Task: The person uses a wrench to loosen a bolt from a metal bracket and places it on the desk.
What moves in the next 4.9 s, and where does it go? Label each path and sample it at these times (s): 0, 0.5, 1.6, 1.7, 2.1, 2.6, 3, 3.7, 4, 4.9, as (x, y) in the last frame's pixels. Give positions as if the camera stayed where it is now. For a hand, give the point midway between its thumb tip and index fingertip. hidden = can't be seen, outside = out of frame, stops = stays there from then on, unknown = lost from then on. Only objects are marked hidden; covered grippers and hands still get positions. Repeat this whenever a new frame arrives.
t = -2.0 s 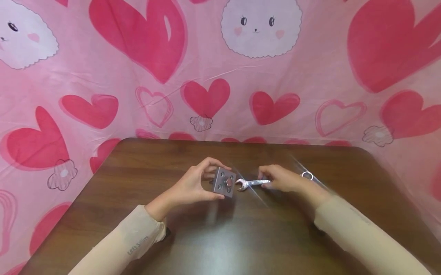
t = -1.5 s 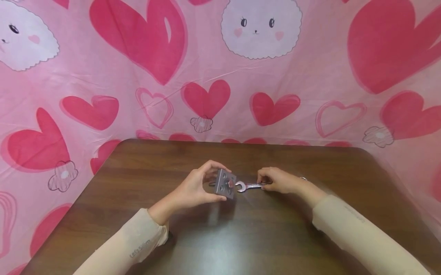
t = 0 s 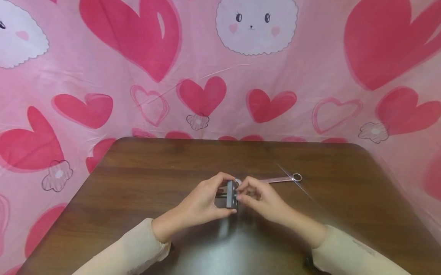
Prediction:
gray square metal bracket: (231, 195) (232, 190) (235, 186) stops
left hand: (236, 198) (237, 194) (239, 189) stops
right hand: (237, 199) (238, 197) (239, 191) stops

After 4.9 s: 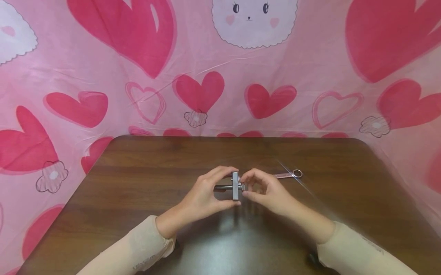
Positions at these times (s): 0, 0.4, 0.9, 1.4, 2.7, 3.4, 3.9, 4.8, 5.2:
right hand: (242, 190) (242, 188) (243, 187) (242, 189) (242, 182) (243, 186) (243, 181) stops

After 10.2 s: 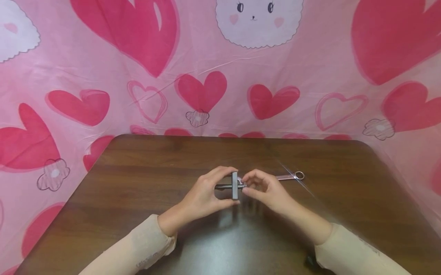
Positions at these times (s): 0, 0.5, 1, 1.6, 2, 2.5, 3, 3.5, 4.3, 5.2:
right hand: (243, 189) (242, 187) (241, 191) (244, 190) (243, 186) (242, 185) (243, 184) (243, 183) (245, 180) (245, 177)

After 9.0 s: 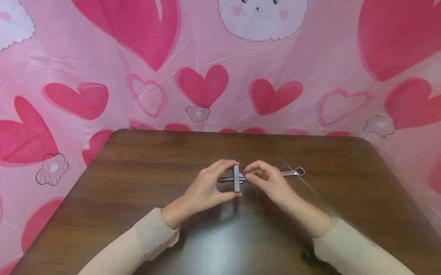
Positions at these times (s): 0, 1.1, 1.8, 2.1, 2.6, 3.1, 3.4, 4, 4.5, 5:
gray square metal bracket: (236, 178) (234, 177) (234, 175) (236, 175) (238, 176) (237, 174) (237, 173) (233, 171) (231, 170) (233, 173)
left hand: (240, 181) (237, 179) (238, 178) (238, 177) (240, 177) (240, 176) (241, 175) (237, 173) stops

